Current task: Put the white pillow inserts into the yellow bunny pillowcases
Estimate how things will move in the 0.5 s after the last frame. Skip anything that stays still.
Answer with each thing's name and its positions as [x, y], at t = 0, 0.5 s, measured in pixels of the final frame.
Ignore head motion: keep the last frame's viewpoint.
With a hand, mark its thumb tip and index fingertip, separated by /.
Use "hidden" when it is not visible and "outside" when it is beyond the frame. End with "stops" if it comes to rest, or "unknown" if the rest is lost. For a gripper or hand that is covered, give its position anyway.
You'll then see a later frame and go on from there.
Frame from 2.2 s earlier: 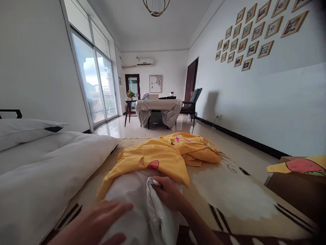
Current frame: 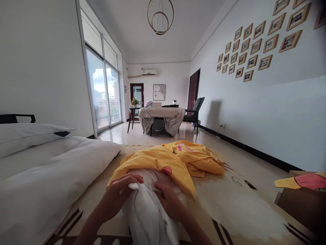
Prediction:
left hand: [135, 184]/[139, 188] [146, 189]/[144, 197]

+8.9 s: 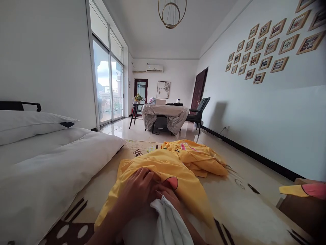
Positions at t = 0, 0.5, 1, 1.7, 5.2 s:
white pillow insert: hidden [157, 219] [157, 219] hidden [157, 210]
yellow bunny pillowcase: [158, 174] [157, 171] [156, 172] [154, 172] [151, 173]
left hand: [153, 183]/[155, 181] [144, 176]/[148, 172] [145, 175]/[149, 172] [143, 174]/[147, 175] [146, 171]/[141, 188]

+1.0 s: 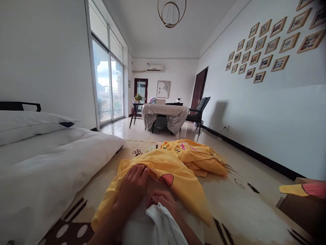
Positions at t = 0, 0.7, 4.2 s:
white pillow insert: [155, 219] hidden [155, 210]
left hand: [144, 175]/[148, 172] [142, 174]/[146, 175] [145, 170]/[139, 188]

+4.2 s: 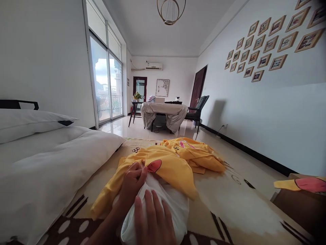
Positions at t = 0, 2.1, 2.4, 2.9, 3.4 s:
white pillow insert: [155, 204] [162, 206] [157, 205] [154, 205] [162, 196]
left hand: [145, 167]/[140, 184] [159, 189]/[172, 180] [145, 182]/[149, 182] [138, 174]/[144, 170] [136, 175]/[140, 170]
right hand: [141, 219]/[134, 199] [170, 175]/[167, 166] [168, 176]/[167, 164] [158, 212]/[167, 195] [139, 202]/[140, 184]

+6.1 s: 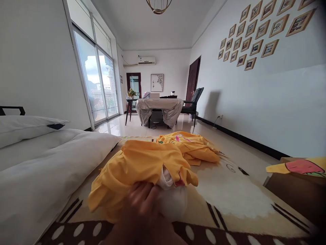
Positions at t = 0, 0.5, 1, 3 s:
white pillow insert: hidden [158, 199] [106, 199] [162, 212]
yellow bunny pillowcase: [140, 170] [135, 166] [118, 170] [166, 186]
left hand: [154, 194]/[160, 196] [143, 188]/[148, 188] [135, 184]/[146, 171] unknown

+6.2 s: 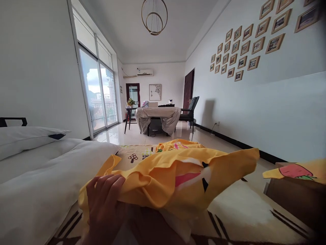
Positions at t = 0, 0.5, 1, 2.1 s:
white pillow insert: [163, 221] [148, 216] [133, 211] [154, 189]
yellow bunny pillowcase: [168, 182] [178, 199] [171, 169] [152, 160]
left hand: [117, 187]/[127, 183] [134, 212]/[139, 203] [108, 168]/[109, 161] [124, 184]/[128, 178]

